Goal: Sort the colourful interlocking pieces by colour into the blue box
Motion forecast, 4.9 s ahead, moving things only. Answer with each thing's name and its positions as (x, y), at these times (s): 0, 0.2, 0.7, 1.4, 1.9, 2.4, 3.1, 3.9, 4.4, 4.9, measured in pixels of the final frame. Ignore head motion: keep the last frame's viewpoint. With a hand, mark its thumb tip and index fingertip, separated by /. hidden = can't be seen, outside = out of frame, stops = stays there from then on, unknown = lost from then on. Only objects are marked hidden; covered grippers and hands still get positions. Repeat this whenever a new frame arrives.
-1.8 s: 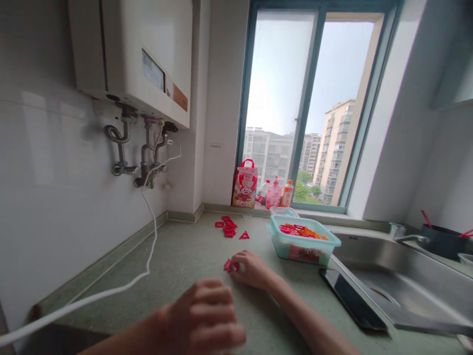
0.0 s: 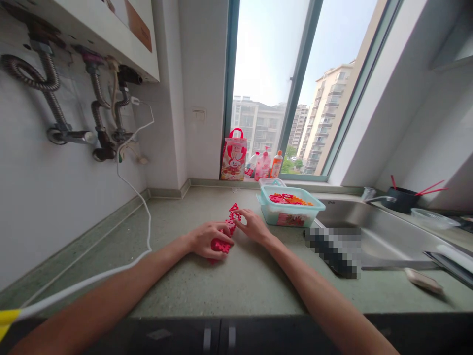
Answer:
small bunch of red interlocking pieces: (234, 217) (231, 225) (232, 226) (233, 227) (235, 225) (287, 197) (284, 194) (284, 194) (284, 194) hidden
large bunch of red interlocking pieces: (221, 245) (220, 247) (211, 233) (216, 237) (213, 233) (216, 231) (210, 231) (212, 234) (213, 230) (211, 228)
few red interlocking square pieces: hidden hidden hidden hidden hidden hidden (225, 231) (227, 232) (225, 232) (293, 183)
left hand: (226, 258)/(235, 248) (225, 258)/(233, 249) (215, 241)/(223, 236) (221, 247)/(227, 240) (219, 241)/(223, 237) (221, 236)/(225, 233) (210, 234)/(214, 222) (218, 240)/(221, 231) (217, 238)/(219, 219) (216, 233)/(217, 219)
right hand: (234, 220)/(232, 213) (228, 228)/(225, 226) (239, 230)/(236, 228) (234, 232)/(228, 228) (233, 229)/(228, 227) (291, 193)/(294, 187) (225, 239)/(221, 230) (231, 236)/(226, 229) (226, 241)/(221, 231) (290, 188)/(295, 178)

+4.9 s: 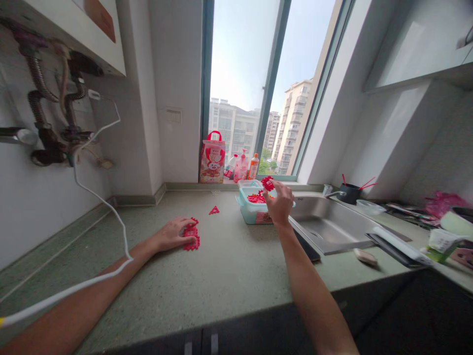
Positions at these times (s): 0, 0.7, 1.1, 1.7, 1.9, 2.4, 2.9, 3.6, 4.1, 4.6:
large bunch of red interlocking pieces: (191, 236) (194, 242) (194, 240) (199, 238) (198, 238) (204, 229) (203, 236) (266, 183) (261, 197) (261, 197)
few red interlocking square pieces: (268, 184) (259, 196) hidden hidden hidden hidden hidden hidden hidden hidden
left hand: (195, 240)/(197, 225) (193, 228)/(199, 228) (189, 230)/(196, 226) (196, 234)/(201, 228) (189, 231)/(198, 224) (199, 242)/(204, 225) (190, 248)/(198, 224) (191, 245)/(196, 223) stops
right hand: (266, 189)/(270, 180) (207, 239)/(203, 230) (200, 256)/(202, 246) (205, 243)/(204, 236) (202, 251)/(203, 242) (212, 230)/(209, 224) (206, 242)/(205, 237) (266, 190)/(269, 185) (232, 210)/(226, 203) (209, 214)/(210, 211)

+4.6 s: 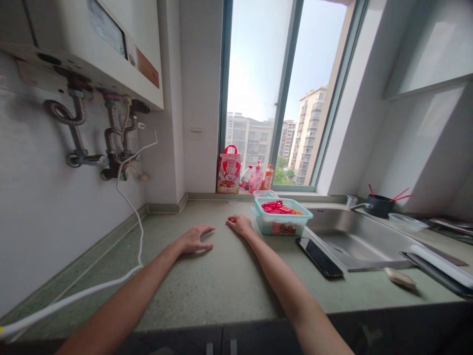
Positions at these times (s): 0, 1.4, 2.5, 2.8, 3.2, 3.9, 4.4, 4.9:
light blue plastic box: (282, 216) (262, 216) (234, 235) stops
white box lid with blue handle: (265, 195) (265, 195) (269, 202) (270, 203) (269, 195) (234, 220) (236, 218) (237, 217)
left hand: (212, 248)/(216, 231) (207, 225)/(212, 222) (190, 212)/(196, 211) unknown
right hand: (227, 222)/(227, 219) (284, 212)/(284, 203) (266, 207)/(271, 203) (265, 204)/(271, 201) (266, 206)/(271, 198) (250, 217)/(251, 224) (250, 212)/(252, 221) (253, 213)/(254, 221)

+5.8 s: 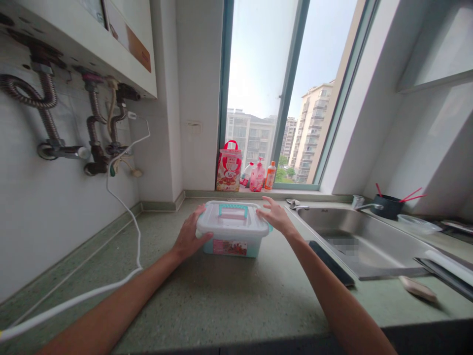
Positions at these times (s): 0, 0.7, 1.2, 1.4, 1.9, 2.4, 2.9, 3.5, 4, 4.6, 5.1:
light blue plastic box: (232, 237) (225, 230) (254, 218) (272, 216) (277, 211) (280, 213) (280, 213) (280, 213) (277, 212) (228, 229) (228, 231)
white box lid with blue handle: (233, 217) (227, 212) (257, 203) (275, 201) (280, 199) (282, 200) (282, 200) (282, 200) (280, 199) (230, 211) (229, 212)
left hand: (212, 232)/(207, 209) (206, 221)/(199, 204) (203, 217)/(203, 213) (204, 219)/(205, 216) (212, 227)/(210, 223) (214, 241)/(212, 230) (209, 247)/(211, 232) (208, 240)/(210, 232) (208, 238)/(210, 231) (187, 208)/(195, 201) (190, 202)/(197, 199)
right hand: (257, 210)/(261, 199) (241, 226)/(236, 213) (252, 219)/(250, 209) (272, 213)/(271, 205) (284, 212)/(282, 198) (234, 237)/(232, 227) (236, 237)/(234, 228) (267, 210)/(265, 194) (281, 209)/(276, 202) (236, 226)/(234, 214) (256, 210)/(249, 204)

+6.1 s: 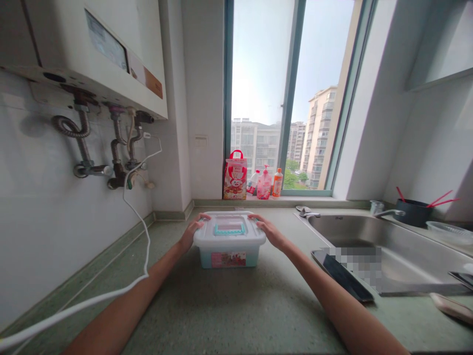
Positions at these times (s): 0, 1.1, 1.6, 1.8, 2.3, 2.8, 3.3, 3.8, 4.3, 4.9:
white box lid with blue handle: (230, 228) (230, 228) (230, 228) (230, 228) (230, 230) (229, 229) (231, 228) (252, 194) (278, 204) (278, 208)
right hand: (257, 223)/(248, 219) (260, 231)/(250, 216) (261, 228)/(253, 215) (259, 224)/(252, 219) (246, 237)/(240, 236) (242, 240)/(239, 236) (235, 216)/(242, 222) (262, 190)/(264, 197) (284, 204)/(286, 206) (280, 206)/(286, 208)

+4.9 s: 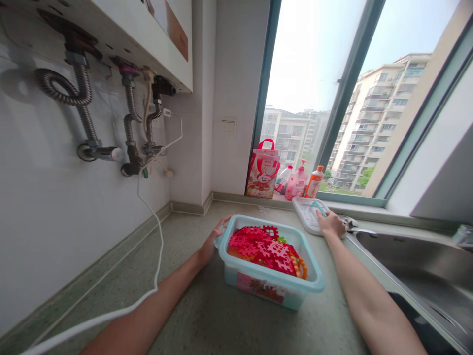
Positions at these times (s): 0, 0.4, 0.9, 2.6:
left hand: (224, 231)/(234, 218) (217, 223)/(228, 215) (250, 296)/(259, 268) unknown
right hand: (318, 211)/(324, 214) (312, 200)/(308, 200) (305, 237)/(296, 228) unknown

